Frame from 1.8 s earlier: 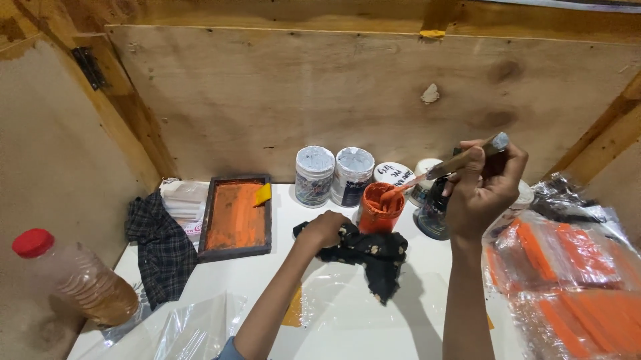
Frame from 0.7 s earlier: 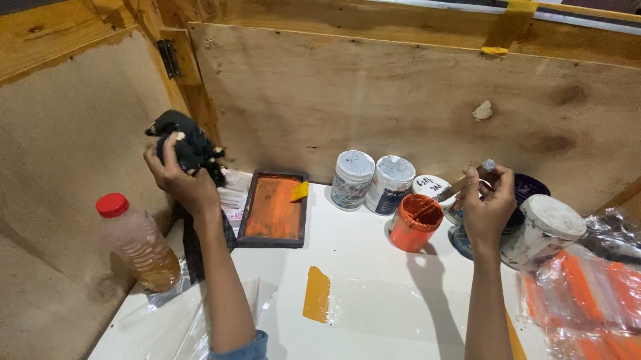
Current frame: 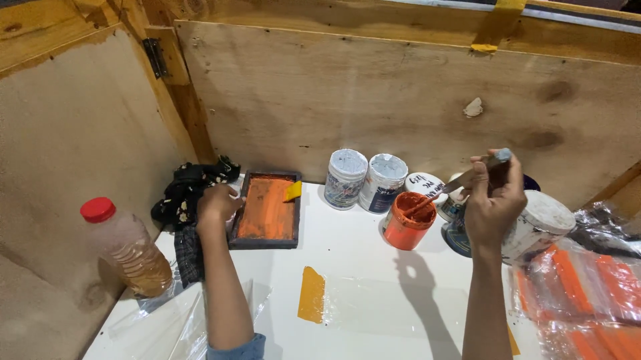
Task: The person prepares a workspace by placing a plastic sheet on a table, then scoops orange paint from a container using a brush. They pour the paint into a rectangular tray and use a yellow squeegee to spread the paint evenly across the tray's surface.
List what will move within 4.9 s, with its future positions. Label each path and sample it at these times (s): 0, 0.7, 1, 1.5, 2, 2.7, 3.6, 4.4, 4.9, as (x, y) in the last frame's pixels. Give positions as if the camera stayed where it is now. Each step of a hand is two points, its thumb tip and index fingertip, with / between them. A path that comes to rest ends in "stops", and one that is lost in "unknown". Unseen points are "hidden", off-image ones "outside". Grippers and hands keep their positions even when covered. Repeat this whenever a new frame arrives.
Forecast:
rectangular dark-framed tray (printing screen): (266, 209) (276, 199) (311, 201) (330, 292) (334, 297) (333, 299) (335, 303) stops
yellow squeegee: (292, 191) (305, 184) (346, 182) (368, 268) (368, 269) (361, 276) stops
wooden-handled paint spatula: (458, 183) (444, 189) (455, 194) (468, 204) (451, 216) (451, 216) (451, 216) (451, 216) (452, 208)
left hand: (240, 199)/(236, 195) (254, 194)/(249, 186) (283, 195)/(278, 184) (299, 279)/(296, 261) (305, 286)/(304, 272) (303, 293)/(301, 279) (305, 300)/(301, 292) (305, 281)/(297, 265) (301, 277)/(301, 252)
right hand: (482, 160)/(488, 150) (456, 171)/(468, 162) (465, 188)/(490, 175) (478, 190)/(530, 173) (378, 229)/(377, 214) (344, 241)/(364, 251) (342, 245)/(361, 252) (450, 195)/(469, 180) (459, 204)/(473, 204)

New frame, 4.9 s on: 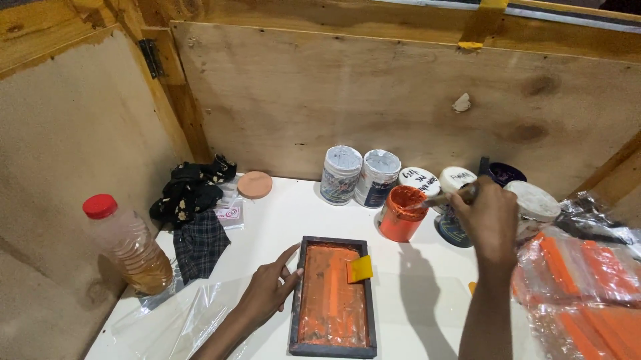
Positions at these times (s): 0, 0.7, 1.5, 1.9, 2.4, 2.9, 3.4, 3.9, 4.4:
wooden-handled paint spatula: (446, 198) (424, 177) (451, 173) (501, 176) (516, 176) (529, 175) (537, 176) stops
right hand: (452, 196)/(465, 196) (419, 162)/(435, 168) (469, 150)/(479, 155) (553, 156)/(551, 171) (592, 167)/(588, 186) (619, 183)/(594, 195) (626, 189)/(600, 197) (624, 192)/(592, 203) (616, 204)/(592, 213)

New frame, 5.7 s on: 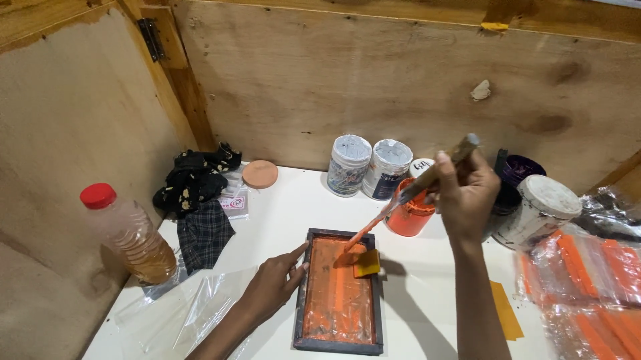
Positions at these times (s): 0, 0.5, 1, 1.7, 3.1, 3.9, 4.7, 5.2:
wooden-handled paint spatula: (406, 196) (381, 202) (367, 206) (386, 202) (473, 172) (531, 171) (501, 178) (451, 172)
right hand: (441, 154)/(439, 165) (392, 167)/(402, 182) (368, 177)/(382, 191) (404, 169)/(407, 177) (550, 149)/(528, 168) (623, 176)/(603, 183) (564, 157)/(556, 174) (469, 150)/(474, 160)

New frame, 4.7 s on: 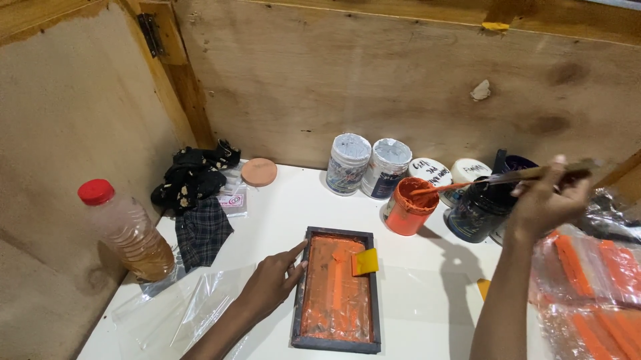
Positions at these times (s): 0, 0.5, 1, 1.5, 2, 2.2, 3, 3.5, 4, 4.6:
yellow squeegee: (365, 262) (365, 262) (365, 262) (365, 262) (365, 262) (365, 262) (365, 264) (362, 260) (345, 238) (333, 241)
wooden-handled paint spatula: (501, 179) (453, 172) (451, 175) (466, 197) (469, 205) stops
right hand: (564, 158)/(555, 175) (470, 150)/(474, 161) (463, 157)/(470, 167) (473, 189)/(481, 196) (410, 205)/(419, 187) (369, 246)/(378, 240) (358, 256)/(378, 260) (363, 263)/(377, 252) (338, 239)/(350, 243) (342, 244)/(336, 238)

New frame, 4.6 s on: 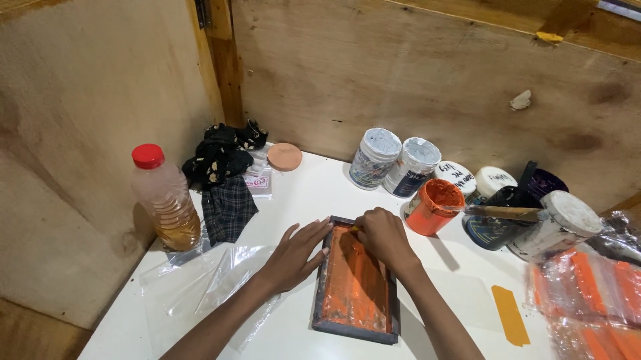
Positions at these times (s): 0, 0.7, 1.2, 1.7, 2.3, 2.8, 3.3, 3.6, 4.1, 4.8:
yellow squeegee: (354, 231) (354, 231) (353, 236) (354, 245) (354, 251) (355, 257) (355, 265) (354, 271) (355, 278) (353, 296)
right hand: (364, 235)/(358, 229) (360, 235)/(353, 228) (357, 238)/(355, 234) (360, 251)/(356, 245) (362, 255)/(357, 248) (377, 265)/(361, 255) (366, 271)/(361, 265) (364, 277)/(361, 270) (370, 282)/(362, 279) (360, 304)/(358, 297)

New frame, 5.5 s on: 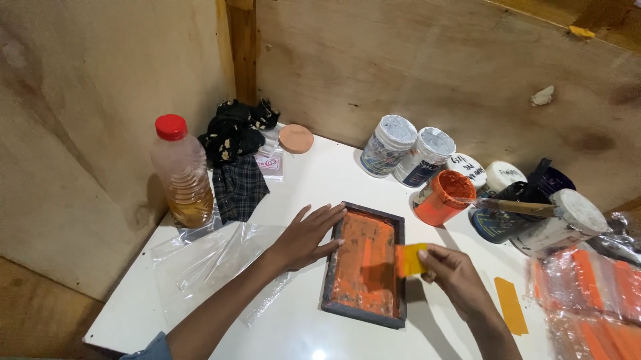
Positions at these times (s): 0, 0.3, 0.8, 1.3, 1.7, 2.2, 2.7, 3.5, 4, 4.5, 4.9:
rectangular dark-framed tray (printing screen): (366, 264) (366, 264) (366, 264) (366, 264) (366, 264) (366, 264) (366, 264) (365, 263) (364, 262) (349, 235) (326, 206)
yellow squeegee: (411, 259) (406, 238) (396, 243) (396, 241) (396, 241) (396, 241) (396, 241) (396, 241) (396, 241) (379, 209) (354, 174)
left hand: (342, 241)/(345, 212) (344, 242)/(347, 211) (344, 241)/(348, 209) (343, 236)/(339, 213) (347, 242)/(335, 214) (343, 242)/(349, 230) (342, 242)/(347, 226) (341, 241)/(348, 229) (341, 241)/(348, 221) (326, 214)/(332, 196) (299, 193)/(294, 176)
right hand: (419, 256)/(409, 258) (415, 234)/(415, 225) (400, 237)/(402, 233) (416, 255)/(415, 236) (408, 262)/(404, 236) (408, 263)/(407, 234) (406, 263)/(406, 234) (406, 264)/(406, 234) (408, 263)/(406, 235) (407, 263)/(406, 234) (401, 266)/(402, 234)

